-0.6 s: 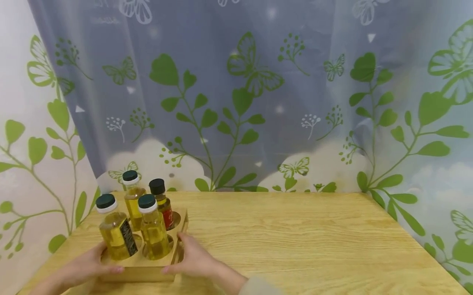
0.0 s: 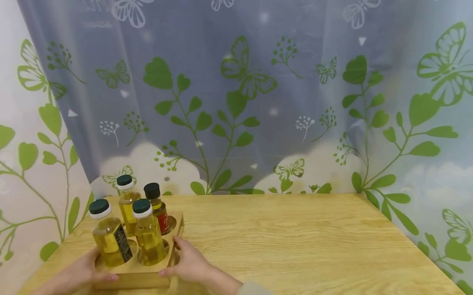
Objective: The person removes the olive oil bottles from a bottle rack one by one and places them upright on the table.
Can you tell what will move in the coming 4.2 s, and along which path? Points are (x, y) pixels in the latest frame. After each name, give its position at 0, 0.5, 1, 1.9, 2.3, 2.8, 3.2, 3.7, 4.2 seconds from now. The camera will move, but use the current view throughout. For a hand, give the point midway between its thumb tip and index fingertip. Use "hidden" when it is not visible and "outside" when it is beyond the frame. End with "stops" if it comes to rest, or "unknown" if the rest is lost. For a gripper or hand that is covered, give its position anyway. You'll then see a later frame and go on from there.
wooden four-hole bottle rack: (139, 252) (141, 252) (158, 251) (193, 249) (205, 251) (211, 253) stops
red-labeled oil bottle with black cap: (157, 211) (157, 211) (157, 211) (157, 211) (157, 211) (157, 211) (157, 211) (157, 211) (229, 207)
left hand: (123, 251) (126, 251) (139, 250) (173, 249) (184, 249) (188, 251) stops
right hand: (169, 247) (172, 246) (188, 246) (223, 245) (235, 246) (241, 247) (247, 225) (236, 208) (229, 212)

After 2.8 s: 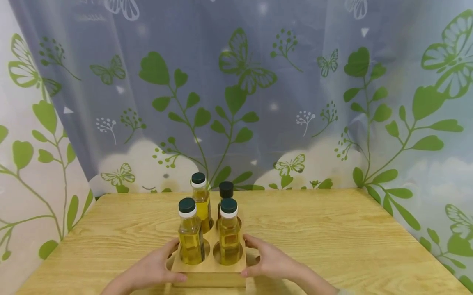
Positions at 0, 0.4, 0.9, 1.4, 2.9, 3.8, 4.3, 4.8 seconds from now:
red-labeled oil bottle with black cap: (226, 206) (226, 206) (226, 206) (225, 207) (282, 198) (302, 204) stops
right hand: (241, 245) (246, 223) (235, 206) (229, 209) (279, 190) (297, 194) (299, 195) (303, 198)

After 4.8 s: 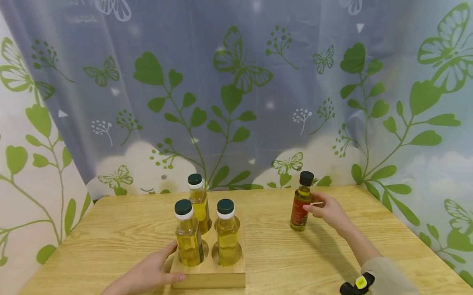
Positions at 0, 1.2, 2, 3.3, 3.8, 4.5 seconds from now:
clear olive oil bottle with green cap: (227, 234) (227, 234) (227, 234) (229, 228) (240, 210) (281, 211)
right hand: (302, 196) (266, 207) (225, 223) (226, 217) (241, 197) (277, 200)

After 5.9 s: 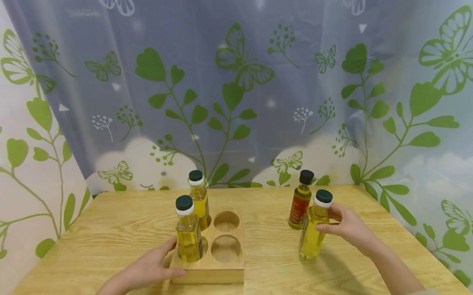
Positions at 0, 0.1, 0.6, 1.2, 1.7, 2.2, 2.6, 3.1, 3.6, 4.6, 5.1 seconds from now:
clear olive oil bottle with green cap: (199, 201) (199, 201) (199, 201) (199, 201) (199, 201) (199, 201) (199, 201) (199, 201) (199, 201) (219, 187) (248, 184)
right hand: (312, 211) (313, 211) (331, 212) (300, 215) (266, 209) (238, 200) (224, 193) (206, 193) (201, 194) (222, 173) (250, 172)

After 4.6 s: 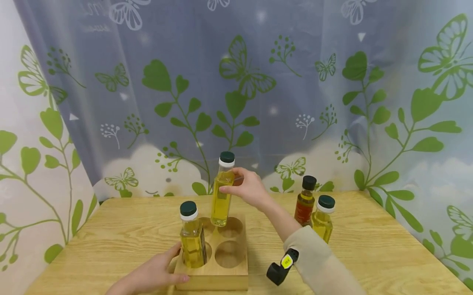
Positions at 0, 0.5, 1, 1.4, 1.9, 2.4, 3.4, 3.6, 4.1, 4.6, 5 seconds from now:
clear olive oil bottle with green cap: (222, 192) (251, 189) (262, 202) (260, 207) stops
right hand: (226, 178) (253, 177) (262, 187) (261, 192) (261, 195) (263, 194) (236, 211) (222, 215) (194, 225) (191, 227) (195, 225)

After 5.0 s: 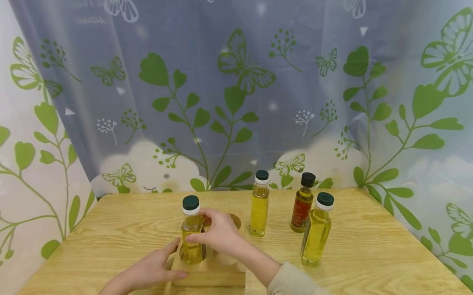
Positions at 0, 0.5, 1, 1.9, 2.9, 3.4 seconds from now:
clear olive oil bottle with green cap: (192, 232) (202, 218) (221, 207) (265, 214) (264, 231) (264, 231)
right hand: (193, 222) (205, 203) (222, 192) (262, 201) (262, 215) (261, 215)

